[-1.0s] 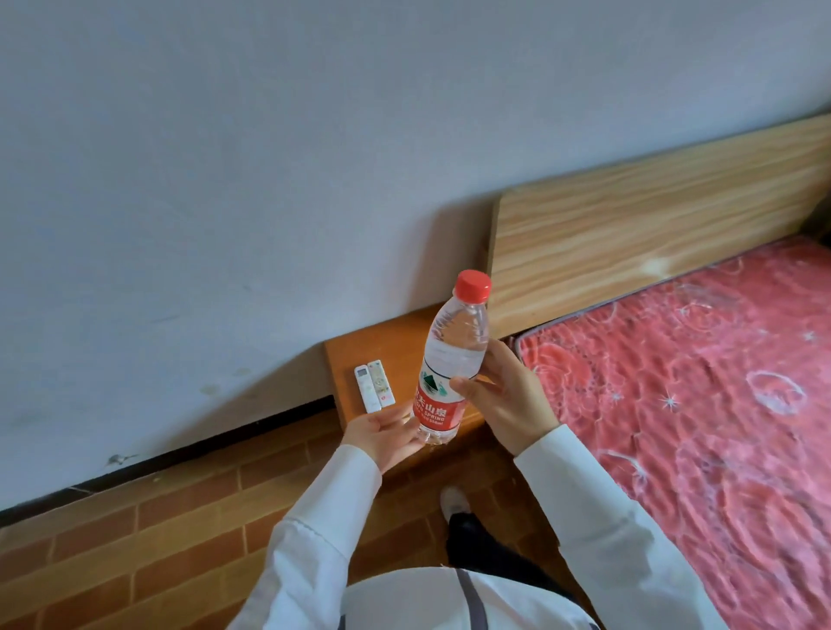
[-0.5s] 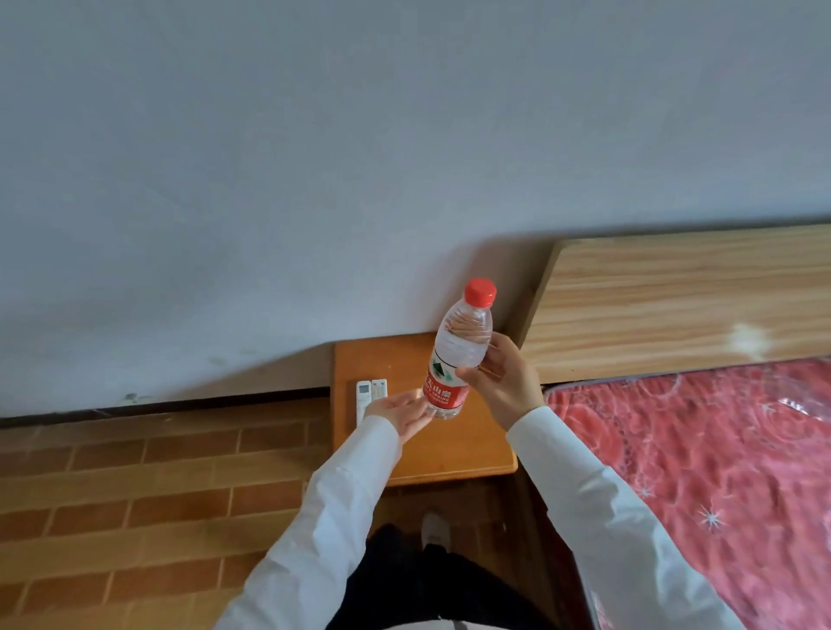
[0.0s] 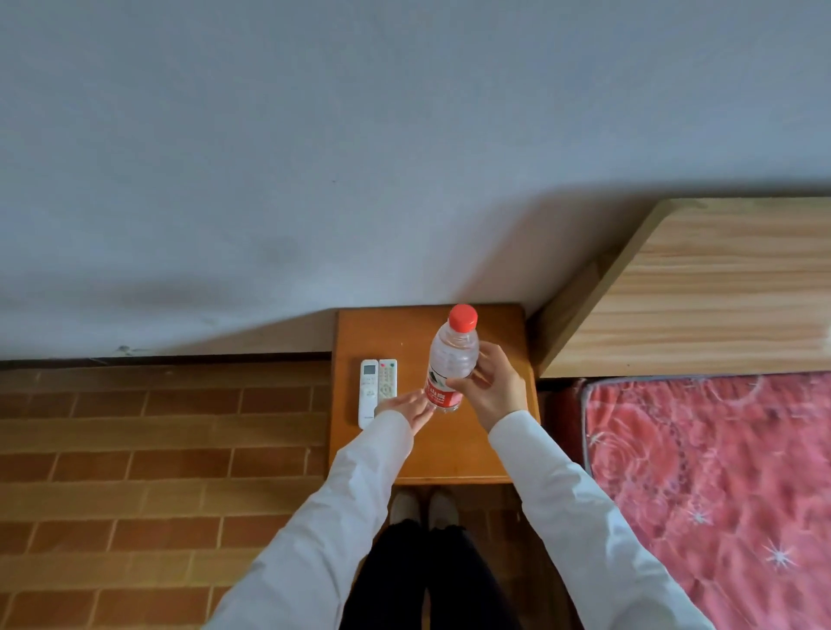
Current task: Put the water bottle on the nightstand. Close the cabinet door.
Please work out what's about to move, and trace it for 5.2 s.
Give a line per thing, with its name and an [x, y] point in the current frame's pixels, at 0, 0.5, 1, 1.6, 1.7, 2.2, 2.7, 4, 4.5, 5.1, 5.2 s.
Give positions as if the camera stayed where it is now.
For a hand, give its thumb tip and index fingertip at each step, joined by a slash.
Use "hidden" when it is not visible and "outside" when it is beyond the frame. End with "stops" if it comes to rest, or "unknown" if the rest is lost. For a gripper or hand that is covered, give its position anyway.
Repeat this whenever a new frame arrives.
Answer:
clear water bottle with red cap and label: [452, 360] [438, 370] [434, 381] [438, 390] [438, 390] [438, 390] [438, 390] hidden hidden hidden hidden
left hand: [391, 396]/[415, 373] [398, 426]/[411, 384] [416, 409]/[414, 396] [399, 429]/[397, 405] [390, 432]/[386, 404] [329, 429]/[326, 383] [235, 515]/[227, 443] unknown
right hand: [444, 380]/[466, 346] [435, 385]/[451, 364] [430, 401]/[444, 371] [455, 421]/[466, 385] [464, 423]/[476, 389] [494, 413]/[506, 352] [465, 462]/[477, 378] unknown

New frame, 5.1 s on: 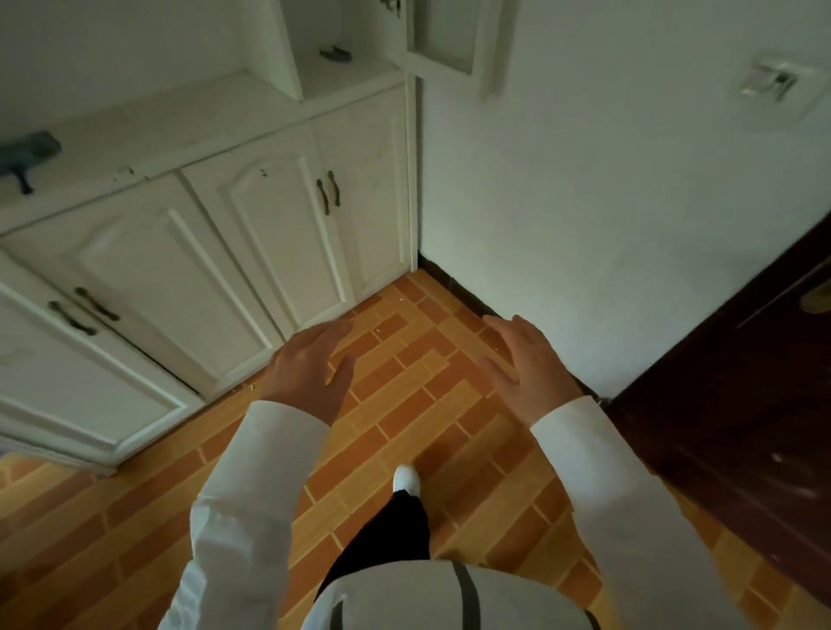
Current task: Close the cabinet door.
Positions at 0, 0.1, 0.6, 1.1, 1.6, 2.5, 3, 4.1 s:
white glass-paneled cabinet door: [448, 36] [448, 36] [448, 36] [448, 36] [448, 36] [448, 36] outside outside
left hand: [349, 357]/[350, 323] [354, 328]/[354, 299] [363, 170]/[361, 150] [374, 110]/[371, 94] [396, 72]/[390, 57] outside outside outside
right hand: [479, 351]/[485, 310] [471, 320]/[477, 283] [443, 156]/[447, 143] [440, 113]/[442, 99] [446, 73]/[444, 59] outside outside outside

